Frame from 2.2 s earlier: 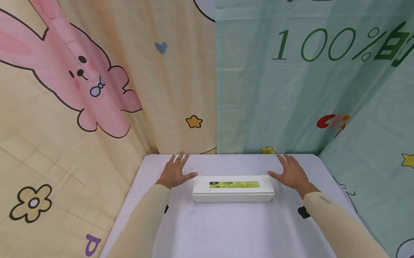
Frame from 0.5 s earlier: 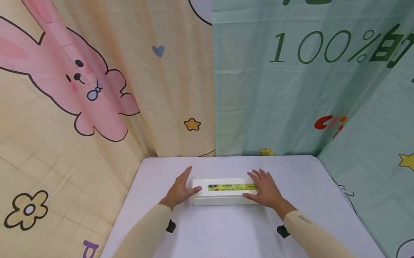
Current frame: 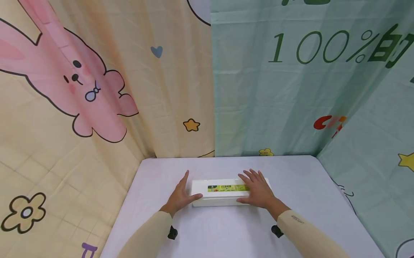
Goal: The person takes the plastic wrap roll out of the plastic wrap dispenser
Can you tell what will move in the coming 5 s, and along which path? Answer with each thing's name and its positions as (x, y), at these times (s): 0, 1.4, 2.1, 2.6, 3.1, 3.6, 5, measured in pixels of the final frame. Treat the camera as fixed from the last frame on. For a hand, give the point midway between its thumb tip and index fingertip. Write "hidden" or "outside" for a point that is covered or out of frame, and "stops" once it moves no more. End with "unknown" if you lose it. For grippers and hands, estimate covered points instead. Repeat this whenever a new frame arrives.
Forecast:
left hand: (193, 184) (197, 193) (200, 193) stops
right hand: (237, 189) (227, 192) stops

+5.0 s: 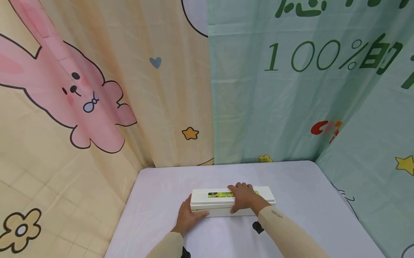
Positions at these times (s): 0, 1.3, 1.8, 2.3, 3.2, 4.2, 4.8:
white dispenser lid with green label: (233, 195) (235, 191) (238, 191) (243, 192) (251, 192) (266, 192) (276, 193)
right hand: (228, 201) (228, 196) (232, 196) (236, 196) (243, 195) (258, 194) (270, 195)

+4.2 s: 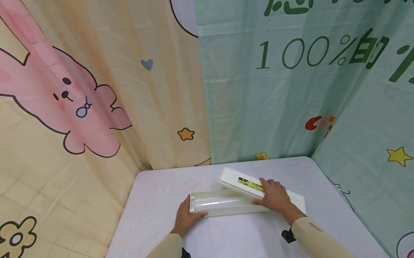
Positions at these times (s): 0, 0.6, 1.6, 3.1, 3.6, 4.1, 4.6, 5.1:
white dispenser lid with green label: (262, 189) (272, 190) (290, 193) (323, 212) stops
right hand: (255, 192) (266, 192) (286, 195) (318, 214) (316, 212) (312, 205) (306, 197) (293, 194)

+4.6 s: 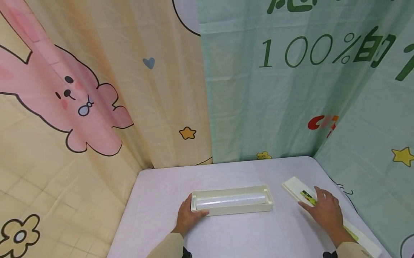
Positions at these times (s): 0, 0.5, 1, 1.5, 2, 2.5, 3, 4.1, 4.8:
right hand: (309, 198) (295, 195) (285, 193) (276, 191) (259, 191) (254, 194) (248, 197) (236, 202) (236, 204)

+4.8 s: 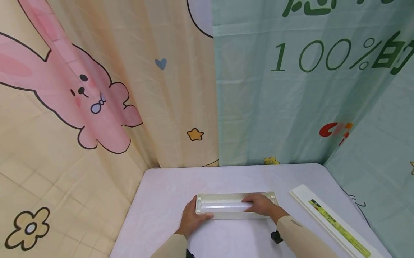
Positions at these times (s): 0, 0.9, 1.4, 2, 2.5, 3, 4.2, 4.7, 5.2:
plastic wrap roll: (236, 206) (236, 206) (236, 206) (236, 205) (236, 204) (236, 204) (238, 201) (239, 198) (247, 192)
right hand: (242, 209) (242, 208) (241, 208) (241, 206) (241, 204) (241, 204) (245, 202) (247, 200) (254, 196)

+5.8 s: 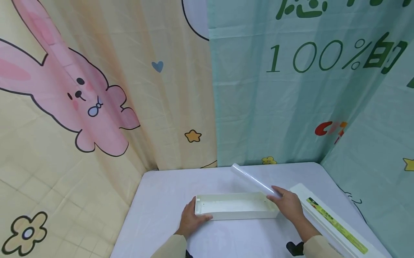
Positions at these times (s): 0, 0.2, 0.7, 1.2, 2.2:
plastic wrap roll: (262, 186) (268, 184) (276, 188) (283, 193) (287, 202)
right hand: (269, 193) (276, 193) (285, 197) (289, 201) (293, 207)

